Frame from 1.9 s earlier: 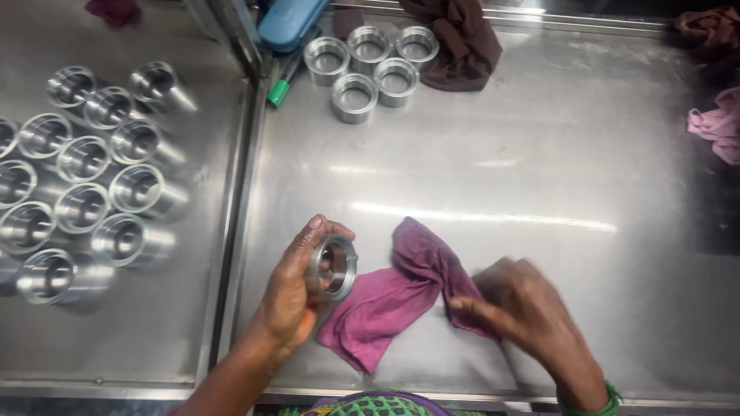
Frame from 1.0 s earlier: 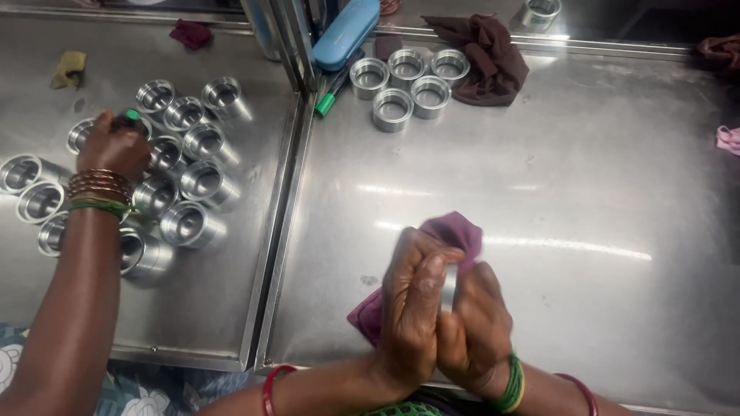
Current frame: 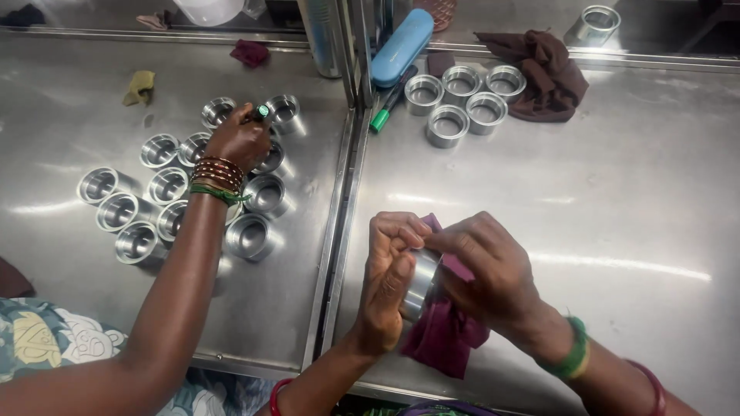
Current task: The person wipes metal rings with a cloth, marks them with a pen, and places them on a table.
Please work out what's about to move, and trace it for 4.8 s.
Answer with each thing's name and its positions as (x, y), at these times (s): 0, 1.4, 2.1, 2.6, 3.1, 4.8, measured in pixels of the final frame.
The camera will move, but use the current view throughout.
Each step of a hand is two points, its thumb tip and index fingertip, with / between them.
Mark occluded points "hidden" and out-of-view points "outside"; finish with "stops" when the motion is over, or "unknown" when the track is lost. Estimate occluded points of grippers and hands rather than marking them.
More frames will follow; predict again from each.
magenta cloth: (449, 324) (436, 319) (514, 303) (573, 290) (500, 280) hidden
shiny metal ring: (419, 284) (243, 271) stops
shiny metal ring: (447, 125) (447, 125) (447, 125) (462, 234) (476, 299) hidden
left hand: (408, 257)/(415, 241) (437, 294)/(425, 267) (488, 166)/(488, 148) (472, 252)/(461, 240) (466, 265)/(494, 274) (489, 261)/(487, 243)
right hand: (426, 269)/(431, 242) (456, 280)/(462, 267) unknown

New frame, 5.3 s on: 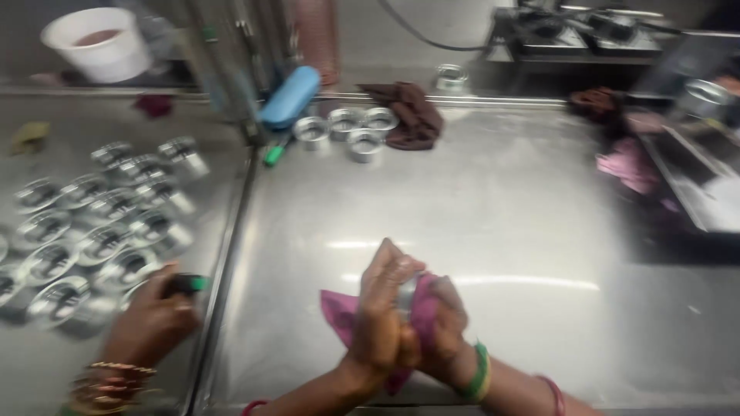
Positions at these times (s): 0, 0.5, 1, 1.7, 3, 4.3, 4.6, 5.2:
magenta cloth: (410, 318) (380, 337) (374, 350) (394, 345) (417, 320) (428, 372) (397, 361) (348, 344)
shiny metal ring: (407, 297) (391, 284) (374, 276) (411, 279) (363, 265) (385, 310) (393, 305) (402, 319)
left hand: (410, 276)/(420, 271) (384, 246)/(399, 255) (359, 245)/(362, 240) (433, 296)/(401, 270) (355, 235)/(352, 271) (374, 267)/(405, 280) (373, 289)/(393, 271) (396, 275)/(409, 290)
right hand: (395, 327)/(408, 310) (389, 294)/(399, 272) (385, 259)/(376, 271) (420, 240)/(414, 269) (411, 256)/(407, 260) (383, 334)/(402, 306) (384, 343)/(403, 344) (415, 323)/(415, 314)

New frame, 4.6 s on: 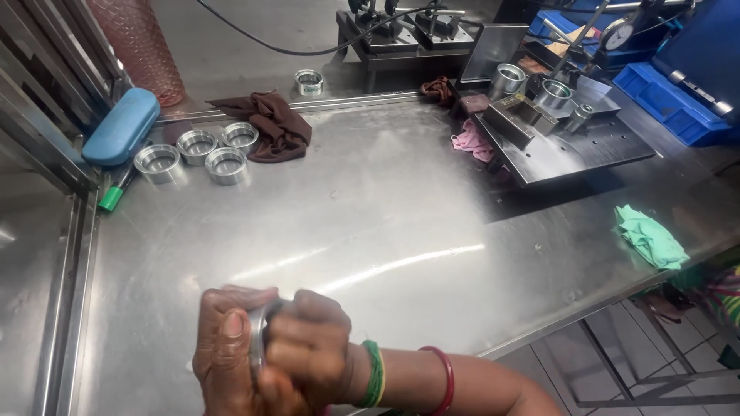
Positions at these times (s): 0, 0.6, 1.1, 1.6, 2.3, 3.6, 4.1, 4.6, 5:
magenta cloth: (287, 394) (235, 395) outside outside outside (229, 408) (208, 380) (184, 354) (225, 339)
shiny metal ring: (264, 337) (292, 345) (255, 308) (256, 324) (261, 316) (242, 285) (212, 279) (195, 297) (205, 304)
left hand: (230, 330)/(257, 301) (270, 302)/(289, 313) (244, 308)/(250, 286) (242, 325)/(248, 309) (242, 310)/(242, 297) (231, 290)/(220, 268) (171, 286)/(165, 254) (164, 302)/(204, 277) (171, 299)/(203, 280)
right hand: (255, 386)/(285, 375) (308, 342)/(309, 333) (273, 300)/(270, 319) (247, 351)/(242, 344) (243, 328)/(257, 323) (240, 256)/(227, 288) (215, 316)/(228, 286) (222, 293)/(215, 250) (229, 284)/(223, 265)

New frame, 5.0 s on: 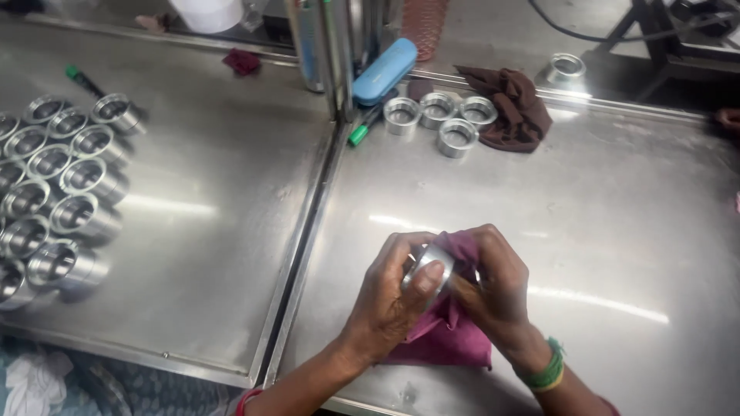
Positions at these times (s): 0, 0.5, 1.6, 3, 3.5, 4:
magenta cloth: (449, 318) (440, 320) (495, 306) (485, 368) (514, 300) (510, 322)
shiny metal ring: (430, 269) (421, 300) (194, 196) stops
shiny metal ring: (401, 116) (401, 116) (401, 116) (473, 325) (382, 302) (431, 335)
left hand: (433, 265)/(436, 247) (422, 282)/(418, 260) (523, 277)/(508, 271) (489, 310)/(490, 318) (397, 280)/(413, 282) (486, 346)/(486, 314)
right hand: (446, 258)/(453, 240) (436, 292)/(451, 286) (600, 283)/(569, 271) (496, 292)/(490, 309) (448, 372)/(458, 372) (469, 377)/(476, 372)

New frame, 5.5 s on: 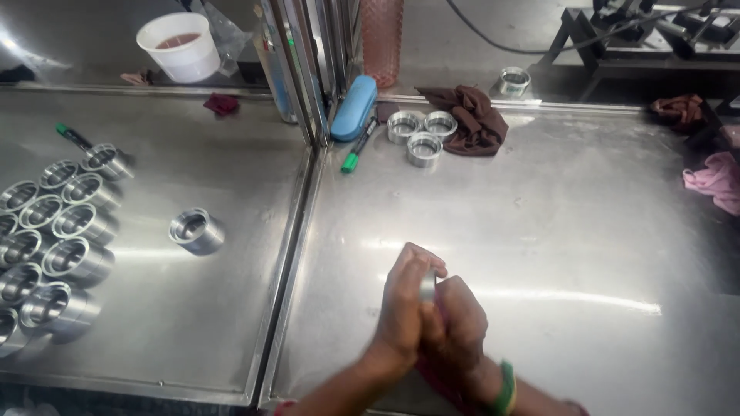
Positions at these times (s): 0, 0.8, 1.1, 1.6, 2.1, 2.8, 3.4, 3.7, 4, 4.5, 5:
magenta cloth: (432, 367) (476, 352) (450, 333) (422, 359) (433, 378) (438, 372) (441, 367) (439, 383) (436, 399) (438, 377) (446, 364)
shiny metal ring: (428, 287) (452, 299) (417, 284) (390, 297) (426, 310) (461, 331) (452, 316) (436, 317) (448, 292) (444, 274) (448, 282)
left hand: (422, 265)/(432, 265) (463, 299)/(438, 297) (416, 259)/(425, 277) (374, 277)/(389, 302) (408, 275)/(414, 276) (443, 283)/(462, 301) (435, 287)/(444, 288) (427, 289)/(440, 299) (440, 303)/(445, 283) (444, 281)/(438, 261) (443, 290)/(429, 265)
right hand: (428, 293)/(431, 298) (468, 248)/(466, 275) (431, 285)/(432, 275) (397, 270)/(406, 300) (430, 260)/(414, 293) (448, 369)/(464, 347) (448, 298)/(445, 313) (426, 347)/(421, 335) (459, 288)/(444, 316) (441, 277)/(435, 270) (446, 259)/(430, 279)

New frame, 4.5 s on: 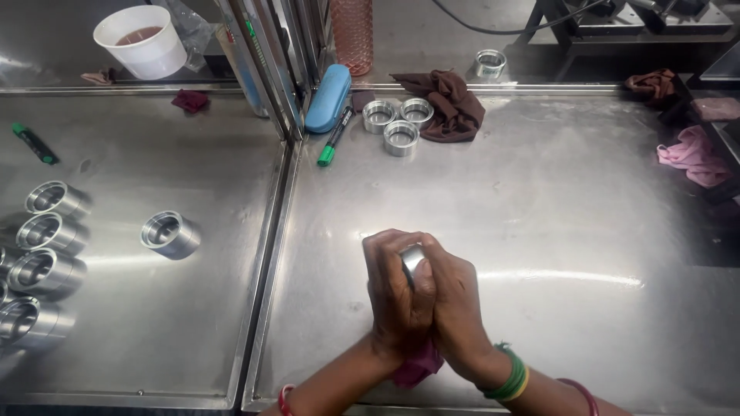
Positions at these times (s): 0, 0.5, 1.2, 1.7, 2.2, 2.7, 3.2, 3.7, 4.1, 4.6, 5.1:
magenta cloth: (419, 364) (427, 350) (411, 332) (429, 324) (426, 331) (441, 338) (454, 343) (433, 320) (440, 325) (414, 317) (404, 310)
shiny metal ring: (413, 261) (417, 270) (388, 275) (391, 265) (410, 282) (410, 319) (403, 324) (408, 321) (378, 292) (349, 283) (340, 262)
left hand: (419, 268)/(413, 248) (420, 277)/(407, 253) (388, 260)/(394, 277) (393, 278)/(397, 279) (411, 308)/(412, 302) (423, 302)/(404, 285) (391, 284)/(416, 296) (390, 290)/(410, 296) (361, 279)/(382, 279) (331, 260)/(350, 265) (322, 241)/(344, 248)
right hand: (418, 264)/(413, 257) (423, 246)/(409, 267) (421, 263)/(419, 255) (431, 269)/(428, 258) (425, 271)/(416, 259) (420, 297)/(414, 277) (399, 368)/(417, 348) (395, 356)/(411, 338) (375, 306)/(384, 322) (345, 293)/(359, 308) (344, 264)/(356, 284)

